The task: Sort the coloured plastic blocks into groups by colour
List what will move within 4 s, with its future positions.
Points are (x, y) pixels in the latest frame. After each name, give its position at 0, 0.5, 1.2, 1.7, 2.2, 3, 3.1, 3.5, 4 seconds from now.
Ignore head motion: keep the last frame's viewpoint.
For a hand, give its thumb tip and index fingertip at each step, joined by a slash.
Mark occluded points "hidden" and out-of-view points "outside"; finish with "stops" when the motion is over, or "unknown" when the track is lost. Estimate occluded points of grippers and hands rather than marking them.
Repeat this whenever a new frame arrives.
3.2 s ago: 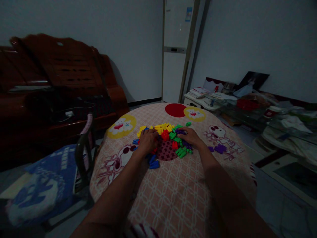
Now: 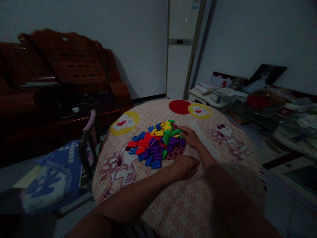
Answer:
green plastic block: hidden hidden (190, 128) (204, 129) stops
green plastic block: (175, 132) (175, 132) (175, 132) (175, 132) (183, 129) (213, 123) (212, 125) (208, 128) hidden
right hand: (180, 133)/(176, 129) (180, 132)/(177, 131) (189, 131)/(189, 128) (205, 131)/(205, 129) (182, 138)/(184, 136) (216, 125)/(214, 122) (215, 127)/(212, 124) (209, 129)/(206, 127) (190, 125)/(186, 122)

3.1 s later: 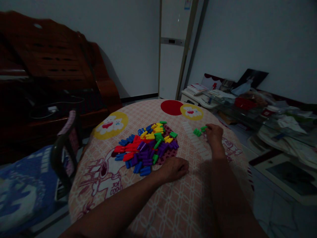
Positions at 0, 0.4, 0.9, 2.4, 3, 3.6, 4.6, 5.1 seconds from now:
green plastic block: (158, 136) (158, 136) (158, 136) (198, 139) (198, 137) (197, 136) (193, 124) (202, 135)
right hand: (206, 129)/(203, 126) (201, 131)/(198, 129) (182, 127)/(178, 124) (199, 141)/(196, 136) (202, 135)/(198, 132) (199, 131)/(198, 130) (196, 125)/(195, 121) (207, 133)/(206, 133)

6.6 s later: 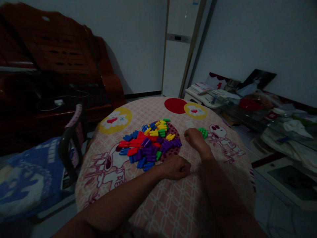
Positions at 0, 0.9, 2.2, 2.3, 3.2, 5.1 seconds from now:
green plastic block: (186, 135) (207, 134) (207, 135) (207, 135) hidden hidden
green plastic block: (161, 133) (161, 133) (161, 134) (162, 135) (181, 132) (204, 136)
left hand: (186, 174)/(183, 174) (187, 174)/(183, 174) (186, 174)/(182, 174) (185, 173)/(182, 175) (186, 175)/(182, 175) (167, 136)/(167, 133)
right hand: (188, 137)/(184, 137) (208, 134)/(208, 132) (166, 137)/(159, 131) (165, 138)/(160, 133) (184, 134)/(185, 136) (161, 157)/(158, 152)

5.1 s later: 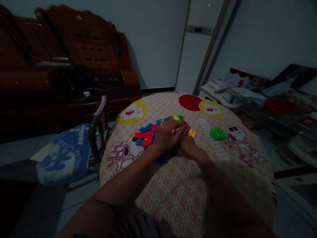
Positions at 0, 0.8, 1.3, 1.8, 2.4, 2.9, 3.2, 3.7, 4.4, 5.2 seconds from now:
green plastic block: hidden (225, 120) (232, 132) (226, 137) (210, 138) (208, 136) (213, 133) hidden hidden hidden
green plastic block: hidden hidden hidden hidden hidden hidden hidden hidden (161, 144) (171, 139)
left hand: (181, 131)/(182, 128) (169, 134)/(169, 119) (165, 127)/(164, 124) (165, 127)/(165, 124) (166, 127)/(165, 124) (166, 127)/(165, 124) (166, 127)/(165, 124) (166, 128)/(165, 124) (155, 122)/(157, 121) (157, 123)/(159, 123)
right hand: (173, 152)/(170, 147) (225, 124)/(224, 122) (235, 132)/(235, 134) (229, 141)/(226, 141) (221, 137)/(219, 137) (213, 136)/(210, 134) (218, 134)/(215, 134) (205, 130)/(202, 131) (163, 149)/(163, 150) (172, 141)/(170, 139)

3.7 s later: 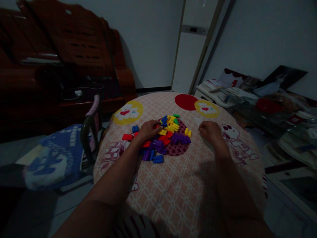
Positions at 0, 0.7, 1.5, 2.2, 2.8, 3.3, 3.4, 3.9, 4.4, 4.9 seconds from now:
green plastic block: hidden (157, 144) (167, 139) (210, 133) (207, 134) (212, 133) (212, 133) (212, 133) hidden hidden
green plastic block: (176, 121) (176, 121) (176, 121) (176, 121) (176, 121) (175, 121) (176, 123) (223, 117) (220, 141) (218, 139)
left hand: (162, 127)/(161, 124) (151, 122)/(153, 121) (153, 123)/(155, 123) (153, 123)/(155, 123) (154, 123)/(156, 122) (150, 121)/(154, 118) (149, 121)/(153, 118) (151, 122)/(155, 121) stops
right hand: (200, 129)/(198, 130) (159, 149)/(160, 149) (168, 141)/(166, 139) (216, 134)/(213, 133) (204, 127)/(203, 129) (175, 124)/(173, 119) (175, 125)/(172, 122) (220, 118)/(221, 114) (223, 138)/(220, 138) (224, 138)/(217, 137)

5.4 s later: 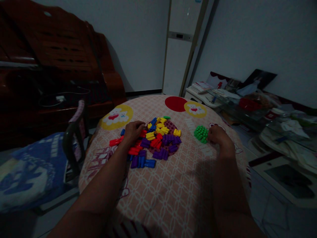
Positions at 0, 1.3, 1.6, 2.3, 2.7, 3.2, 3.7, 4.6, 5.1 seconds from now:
green plastic block: (167, 118) hidden hidden (169, 123) (192, 122) (214, 131) (209, 133) stops
left hand: (143, 126)/(145, 125) (172, 123)/(172, 123) (167, 122)/(169, 121) (166, 126)/(167, 123) (190, 124)/(186, 124) (196, 140)/(192, 127) (207, 144)/(200, 123) (205, 142)/(200, 124) (205, 143)/(200, 124)
right hand: (210, 138)/(207, 139) (205, 127)/(206, 129) (205, 126)/(205, 128) (201, 123)/(201, 126) (197, 122)/(195, 121) (218, 129)/(215, 126) (211, 131)/(209, 135) stops

